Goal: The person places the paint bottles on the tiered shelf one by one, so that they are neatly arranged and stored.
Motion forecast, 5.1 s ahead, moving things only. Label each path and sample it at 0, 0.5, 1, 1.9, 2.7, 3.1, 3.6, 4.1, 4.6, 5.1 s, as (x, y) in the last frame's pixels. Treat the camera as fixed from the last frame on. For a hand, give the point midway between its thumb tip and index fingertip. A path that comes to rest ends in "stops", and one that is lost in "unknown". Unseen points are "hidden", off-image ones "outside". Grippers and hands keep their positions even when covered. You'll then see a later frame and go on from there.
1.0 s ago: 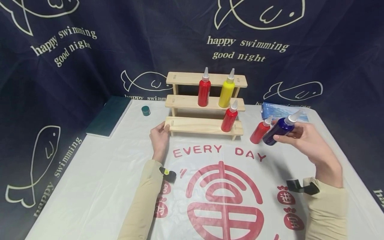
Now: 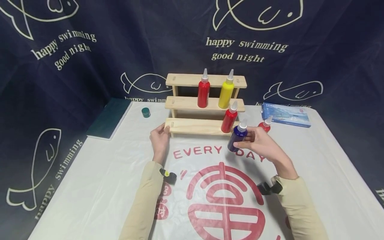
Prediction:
dark blue paint bottle: (238, 138) (222, 131) (213, 125) (206, 120) stops
right hand: (238, 140) (223, 133) (213, 126) (207, 119) (208, 116) (214, 112) (230, 108) (263, 104) (279, 110) (270, 122)

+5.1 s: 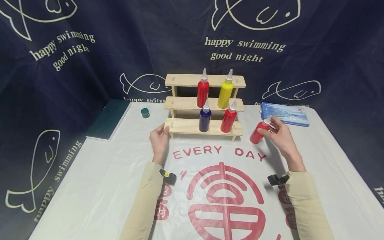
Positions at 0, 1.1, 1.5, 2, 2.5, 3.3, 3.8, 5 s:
red paint bottle: (260, 131) (262, 131) (253, 132) (235, 137) (217, 137) (192, 128) (187, 120) (185, 119)
right hand: (269, 122) (262, 127) (252, 128) (234, 137) (215, 137) (191, 128) (186, 118) (185, 116)

